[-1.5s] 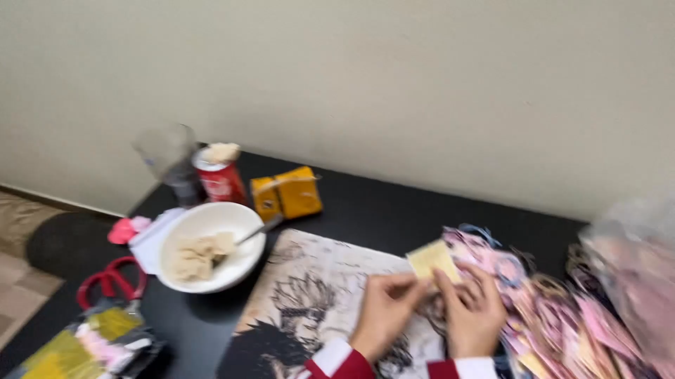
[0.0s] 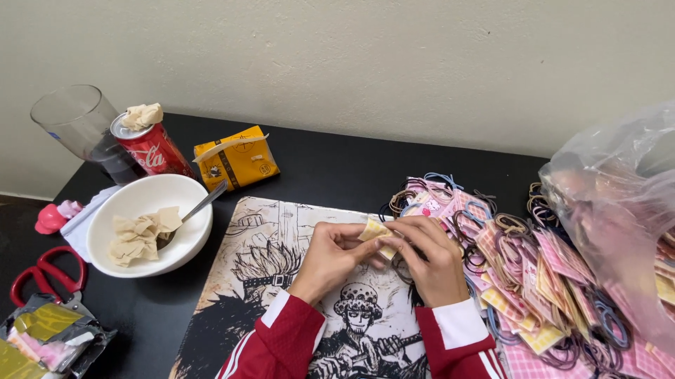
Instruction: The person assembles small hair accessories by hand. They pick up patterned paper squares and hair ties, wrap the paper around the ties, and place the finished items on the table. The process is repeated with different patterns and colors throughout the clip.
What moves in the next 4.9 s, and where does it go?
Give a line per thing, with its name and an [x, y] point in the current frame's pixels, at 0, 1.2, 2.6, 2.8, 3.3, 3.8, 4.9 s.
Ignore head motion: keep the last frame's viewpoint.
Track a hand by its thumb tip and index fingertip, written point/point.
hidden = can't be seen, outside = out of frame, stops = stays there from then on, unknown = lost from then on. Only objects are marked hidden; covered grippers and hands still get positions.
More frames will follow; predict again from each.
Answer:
yellow checkered packet: [379, 237] [386, 244] [384, 236] [377, 227] [364, 229] stops
dark hair tie: hidden [411, 268] [411, 268] [411, 268] [410, 263] [369, 231] [395, 224]
left hand: [388, 245]/[391, 230] [391, 247]/[393, 234] [381, 242]/[381, 224] [394, 234]/[390, 225] [385, 244]/[376, 212] [380, 239]/[371, 209] [391, 246]/[379, 228]
right hand: [386, 236]/[384, 227] [401, 235]/[398, 231] [426, 227]/[428, 216] [421, 233]/[419, 221] [417, 265]/[426, 249] [383, 237]/[383, 220] [376, 239]/[379, 226]

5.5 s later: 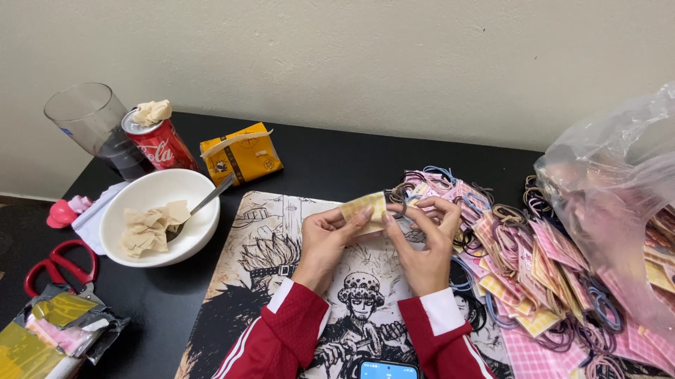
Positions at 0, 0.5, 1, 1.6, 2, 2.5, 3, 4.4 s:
yellow checkered packet: [365, 213] [363, 211] [374, 217] [386, 225] [381, 224] [391, 225] [393, 224] [382, 223]
left hand: [372, 211]/[367, 206] [376, 207]/[371, 205] [374, 206]/[377, 210] [388, 232]/[376, 204] [380, 219]/[378, 210] [388, 240]/[384, 217] [388, 236]/[386, 219] [370, 212]/[374, 202]
right hand: [388, 218]/[393, 204] [374, 231]/[380, 222] [374, 236]/[375, 228] [412, 216]/[438, 184] [435, 200]/[419, 210] [409, 212]/[413, 209] [412, 212]/[418, 206] [403, 222]/[401, 218]

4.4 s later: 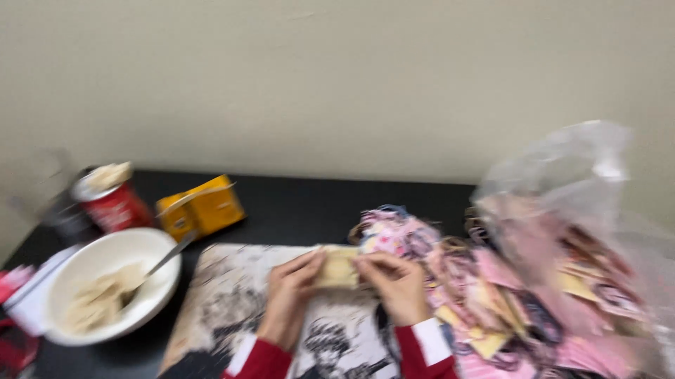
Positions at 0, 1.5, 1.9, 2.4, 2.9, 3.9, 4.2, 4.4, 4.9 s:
pink checkered packet: hidden [418, 239] [354, 256] [339, 254] [339, 255] [337, 263] [323, 271] stops
left hand: [325, 259]/[329, 248] [382, 296]/[359, 242] [349, 276]/[356, 254] [343, 266]/[349, 243] [341, 266]/[351, 242] [344, 272]/[347, 265] [351, 276]/[344, 264] [350, 280]/[341, 259] [347, 280]/[333, 254]
right hand: [357, 264]/[355, 261] [418, 267]/[426, 255] [365, 247]/[360, 235] [353, 266]/[351, 248] [349, 270]/[349, 253] [375, 266]/[371, 254] [413, 232]/[415, 231] [415, 242]/[415, 239] [411, 245]/[411, 235]

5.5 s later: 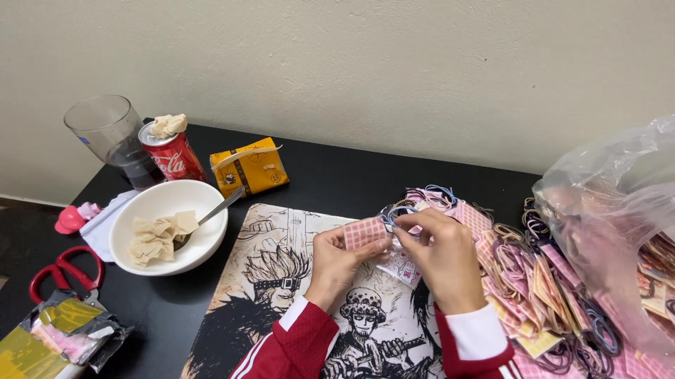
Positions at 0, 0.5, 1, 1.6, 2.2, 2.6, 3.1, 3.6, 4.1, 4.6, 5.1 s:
pink checkered packet: [365, 233] [366, 233] [369, 238] [371, 237] [369, 235] [376, 227] [384, 227] [391, 222] [392, 222] [383, 218] [383, 235]
left hand: [390, 243]/[380, 224] [393, 247]/[378, 221] [388, 236]/[384, 227] [392, 239]/[384, 219] [376, 225]/[383, 227] [378, 228]/[376, 223] [381, 227]/[382, 223] [382, 232]/[383, 226] [384, 232]/[386, 227] [387, 239]/[374, 213] [392, 243]/[387, 224]
right hand: [397, 233]/[394, 223] [392, 234]/[389, 225] [393, 234]/[393, 224] [392, 236]/[391, 228] [386, 242]/[383, 233] [385, 241]/[382, 231] [378, 252]/[372, 238] [386, 245]/[382, 229] [387, 246]/[383, 231] [400, 226]/[432, 192] [399, 228]/[405, 214]

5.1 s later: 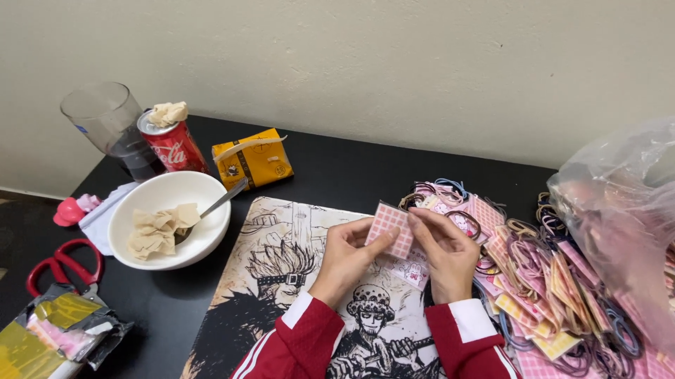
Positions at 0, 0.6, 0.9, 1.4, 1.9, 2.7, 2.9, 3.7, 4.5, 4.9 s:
left hand: [402, 238]/[396, 219] [399, 229]/[399, 222] [391, 223]/[390, 215] [390, 223]/[389, 214] [388, 221]/[386, 211] [389, 221]/[388, 211] [386, 221]/[386, 211] [381, 218]/[384, 210] stops
right hand: [408, 223]/[415, 208] [409, 220]/[414, 207] [410, 219]/[415, 207] [413, 220]/[423, 211] [416, 217]/[426, 211] [427, 211]/[418, 215] [422, 213]/[418, 214] [417, 217]/[418, 213] stops

